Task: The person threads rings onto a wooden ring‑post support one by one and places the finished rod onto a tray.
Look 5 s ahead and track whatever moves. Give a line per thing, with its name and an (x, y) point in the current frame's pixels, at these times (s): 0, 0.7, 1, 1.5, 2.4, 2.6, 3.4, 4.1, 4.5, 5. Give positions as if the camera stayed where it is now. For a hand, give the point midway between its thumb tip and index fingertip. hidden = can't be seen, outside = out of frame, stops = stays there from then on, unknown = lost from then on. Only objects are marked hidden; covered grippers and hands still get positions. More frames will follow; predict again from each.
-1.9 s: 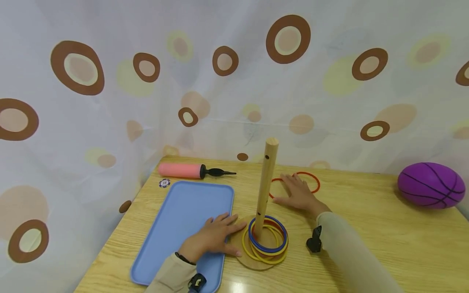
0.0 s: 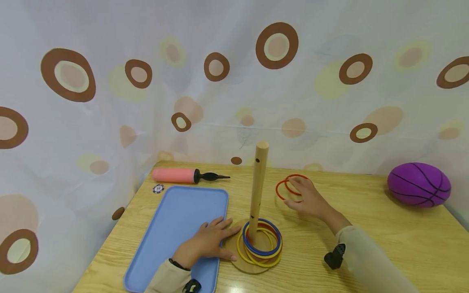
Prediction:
red plastic ring: (291, 191) (294, 190) (297, 182) (315, 157) (277, 156) (276, 160) (267, 205) (262, 237) stops
right hand: (290, 187) (292, 187) (295, 180) (309, 153) (275, 152) (274, 156) (265, 201) (261, 230) (260, 232) (271, 220)

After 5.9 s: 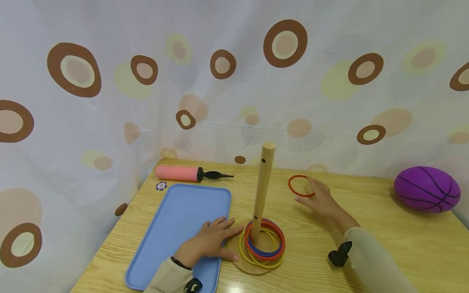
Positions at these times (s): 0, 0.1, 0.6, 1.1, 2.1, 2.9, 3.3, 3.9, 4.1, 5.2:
red plastic ring: (302, 186) (302, 186) (302, 186) (301, 185) (305, 201) (318, 181) (327, 167) (308, 149) (293, 155) (274, 202)
right hand: (304, 185) (307, 183) (303, 180) (301, 182) (302, 195) (313, 179) (317, 167) (297, 152) (286, 155) (271, 197)

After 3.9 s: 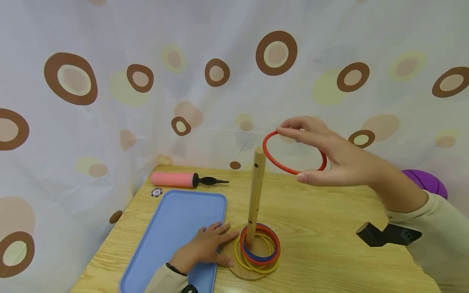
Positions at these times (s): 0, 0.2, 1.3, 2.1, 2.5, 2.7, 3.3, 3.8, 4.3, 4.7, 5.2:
red plastic ring: (260, 244) (260, 244) (260, 244) (260, 244) (260, 244) (260, 244) (260, 244) (260, 244) (260, 244) (268, 243) (284, 239)
red plastic ring: (295, 152) (282, 158) (267, 204) (260, 241) (258, 242) (259, 243) (258, 241) (258, 241) (258, 241) (267, 239) (283, 235)
wooden ring post with stacked rings: (254, 212) (254, 212) (254, 212) (254, 212) (254, 212) (254, 212) (254, 212) (254, 212) (254, 212) (263, 210) (281, 201)
blue plastic tray: (177, 243) (177, 243) (177, 243) (177, 243) (177, 243) (177, 243) (177, 243) (177, 243) (178, 243) (191, 244) (216, 245)
right hand: (288, 156) (277, 159) (264, 200) (259, 233) (258, 238) (257, 238) (257, 216) (254, 213) (255, 213) (262, 210) (279, 204)

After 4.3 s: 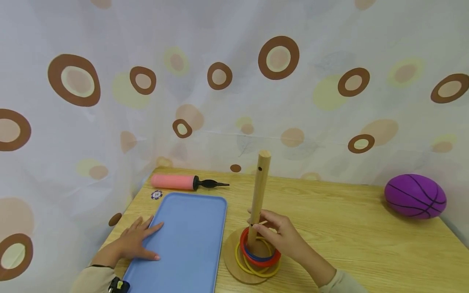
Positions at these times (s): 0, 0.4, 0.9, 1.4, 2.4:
red plastic ring: (260, 247) (269, 246) (286, 243) (290, 243) (285, 238)
red plastic ring: (259, 244) (269, 242) (286, 238) (290, 238) (285, 235)
wooden ring post with stacked rings: (256, 215) (264, 213) (283, 205) (287, 205) (283, 208)
blue plastic tray: (179, 246) (191, 247) (217, 248) (235, 249) (271, 249)
left hand: (171, 236) (180, 236) (205, 239) unknown
right hand: (256, 216) (264, 213) (281, 207) (286, 205) (283, 209)

